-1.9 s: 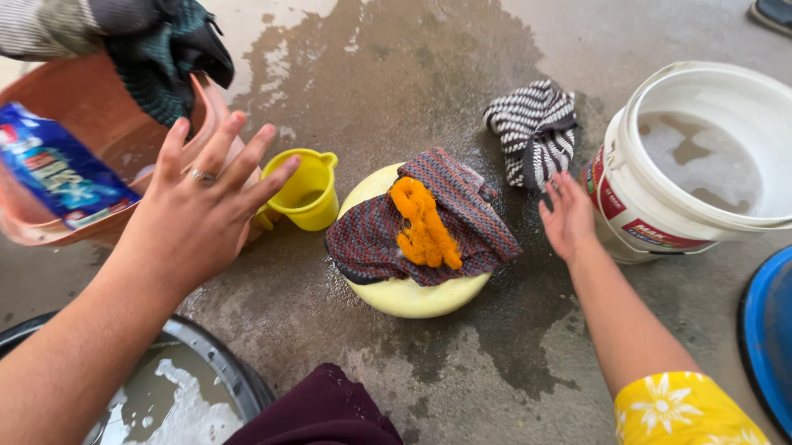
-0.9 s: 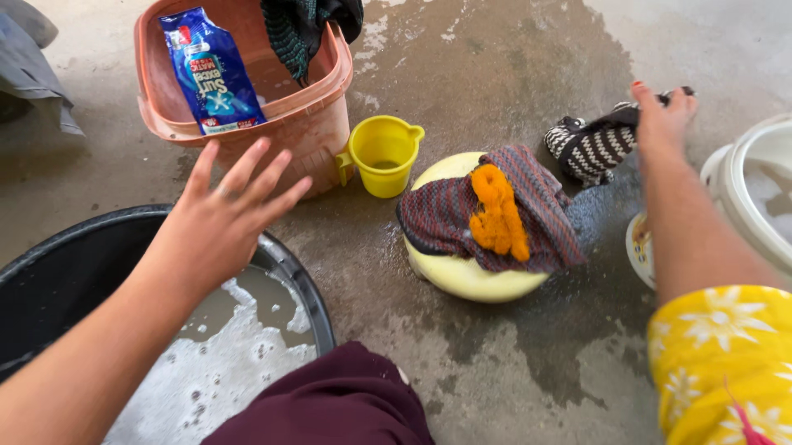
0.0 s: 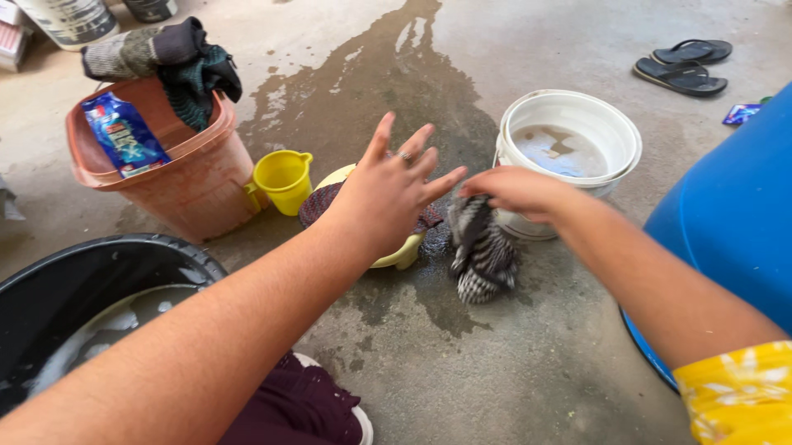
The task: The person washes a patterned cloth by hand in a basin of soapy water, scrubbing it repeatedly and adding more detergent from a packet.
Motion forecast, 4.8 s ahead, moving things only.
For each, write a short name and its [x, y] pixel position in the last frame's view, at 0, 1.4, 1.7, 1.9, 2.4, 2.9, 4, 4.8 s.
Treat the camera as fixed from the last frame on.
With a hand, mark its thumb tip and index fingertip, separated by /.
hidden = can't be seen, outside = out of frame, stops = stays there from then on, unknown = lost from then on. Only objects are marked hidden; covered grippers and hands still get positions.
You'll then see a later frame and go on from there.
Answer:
black and white striped knitted cloth: [480, 251] outside outside outside [15, 338] [7, 340] [27, 397] [106, 404]
left hand: [423, 213]/[464, 168] outside outside outside outside outside outside outside

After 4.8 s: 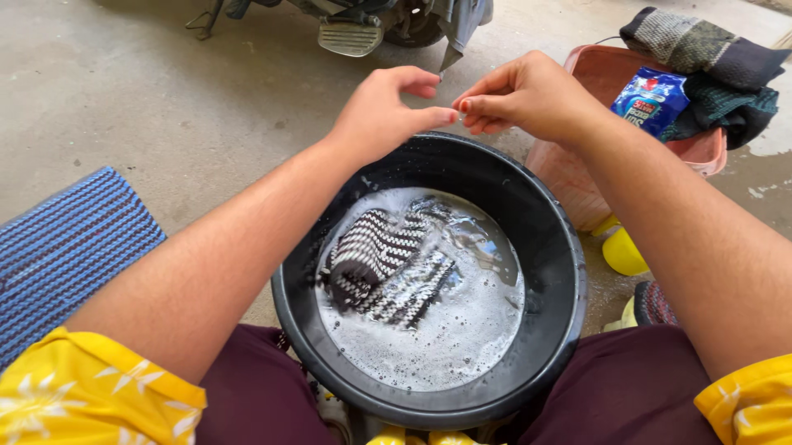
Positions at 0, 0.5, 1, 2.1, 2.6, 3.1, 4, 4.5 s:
left hand: [449, 119]/[436, 90] [421, 98]/[423, 103] [404, 103]/[403, 107] [417, 85]/[416, 87] [419, 61]/[385, 30] [358, 44]/[321, 17] [348, 65]/[313, 28] [350, 70]/[315, 32]
right hand: [470, 100]/[462, 103] [473, 102]/[470, 99] [500, 74]/[501, 60] [429, 95]/[435, 83] [529, 42]/[538, 41] [561, 69]/[569, 65] [539, 105]/[533, 87] [526, 104]/[526, 81]

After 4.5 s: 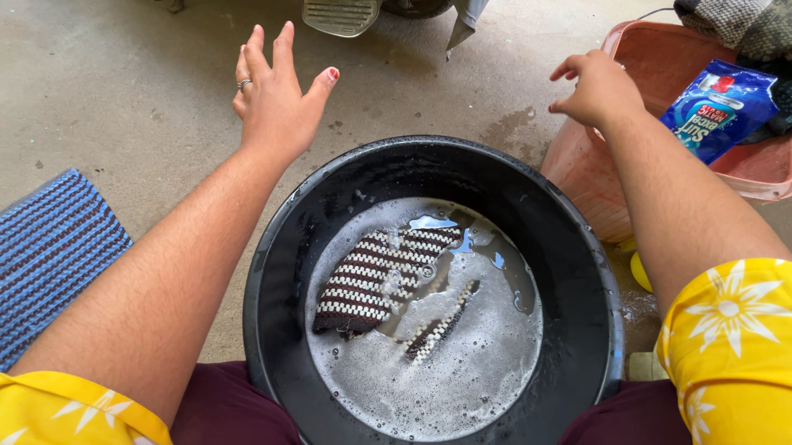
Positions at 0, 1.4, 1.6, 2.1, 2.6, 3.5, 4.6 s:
black and white striped knitted cloth: [390, 284] [391, 267] [392, 278] [371, 336] [394, 324] [392, 348] [401, 300]
left hand: [333, 79]/[286, 27] [374, 327]/[380, 283] [381, 316]/[379, 297] [383, 257]/[385, 270] [395, 327]/[385, 318] [402, 295]/[396, 281] [388, 278]/[387, 268]
right hand: [554, 110]/[556, 81] [400, 358]/[408, 304] [414, 370]/[416, 331] [402, 309]/[411, 289] [432, 305]/[424, 293] [419, 291]/[424, 283] [438, 270]/[440, 264]

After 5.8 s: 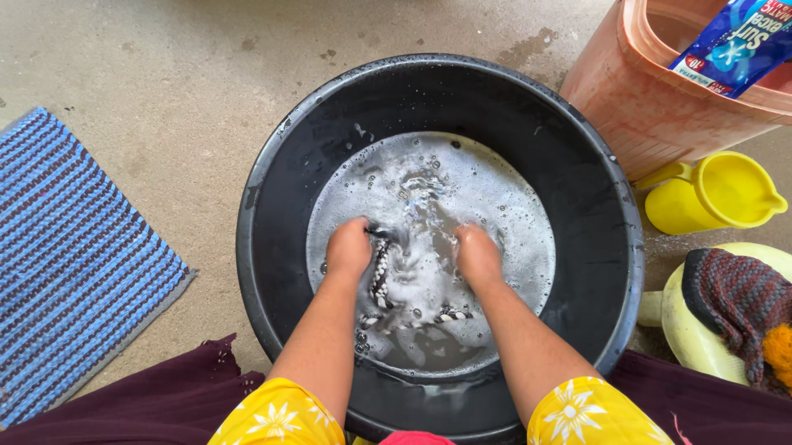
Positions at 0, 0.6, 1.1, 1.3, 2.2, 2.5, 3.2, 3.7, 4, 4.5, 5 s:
black and white striped knitted cloth: [394, 274] [410, 236] [422, 233] [420, 237] [409, 238] [384, 235] [400, 252] [438, 208] outside [459, 164] [425, 245]
left hand: [365, 232]/[368, 227] [376, 196]/[385, 218] [397, 234]/[404, 218] [394, 234]/[394, 223] [385, 250]/[391, 218] [379, 263]/[388, 259] [342, 222]/[334, 221] [304, 81]/[305, 84] outside [282, 20]/[281, 26] [347, 279]/[352, 279]
right hand: [459, 245]/[454, 237] [450, 208]/[447, 224] [454, 206]/[455, 220] [459, 200]/[461, 212] [459, 248]/[432, 219] [450, 261]/[436, 245] [494, 220]/[488, 210] [595, 91]/[581, 89] unknown

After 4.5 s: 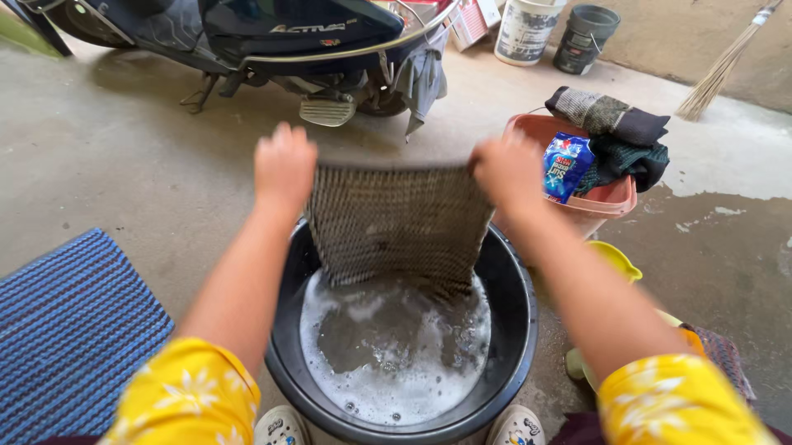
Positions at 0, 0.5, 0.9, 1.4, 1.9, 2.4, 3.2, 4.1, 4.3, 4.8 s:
black and white striped knitted cloth: [396, 225] [391, 308] [389, 317] [386, 312] [384, 311] [385, 311] [395, 316] [393, 315] stops
left hand: [303, 156]/[302, 159] [329, 338]/[333, 341] [332, 358]/[333, 346] [341, 339]/[348, 340] [343, 324]/[354, 319] [343, 325]/[353, 320] [327, 369]/[343, 353] stops
right hand: [482, 166]/[477, 166] [447, 349]/[442, 347] [420, 343]/[416, 308] [396, 318]/[398, 276] [393, 318]/[393, 279] [393, 318]/[392, 280] [521, 258]/[474, 238] [526, 258]/[479, 234] [485, 252]/[472, 233] [423, 278]/[449, 238]

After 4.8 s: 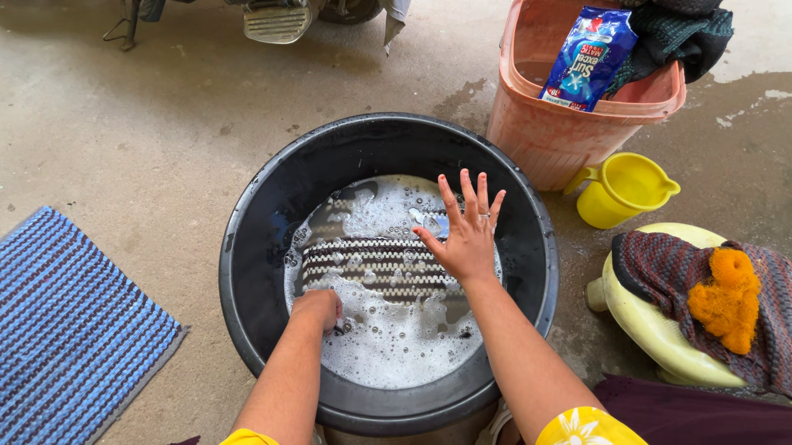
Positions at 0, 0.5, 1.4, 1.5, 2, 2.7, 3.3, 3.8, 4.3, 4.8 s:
black and white striped knitted cloth: [381, 267] [377, 262] [378, 254] [379, 253] [378, 256] [375, 259] [377, 264] [384, 253] [396, 262] [386, 248]
left hand: [323, 332]/[336, 318] [342, 254]/[342, 253] [343, 240]/[346, 235] [343, 241]/[346, 237] [340, 315]/[339, 314] [347, 235]/[342, 233] [345, 235]/[341, 231] [341, 280]/[341, 267] [354, 337]/[353, 329] [350, 274]/[344, 270]
right hand: [413, 230]/[440, 180] [402, 266]/[411, 252] [412, 242]/[421, 226] [412, 242]/[421, 223] [411, 233]/[428, 191] [412, 233]/[428, 199] [376, 333]/[392, 317] [411, 245]/[416, 235] [444, 330]/[436, 329] [423, 252]/[423, 248]

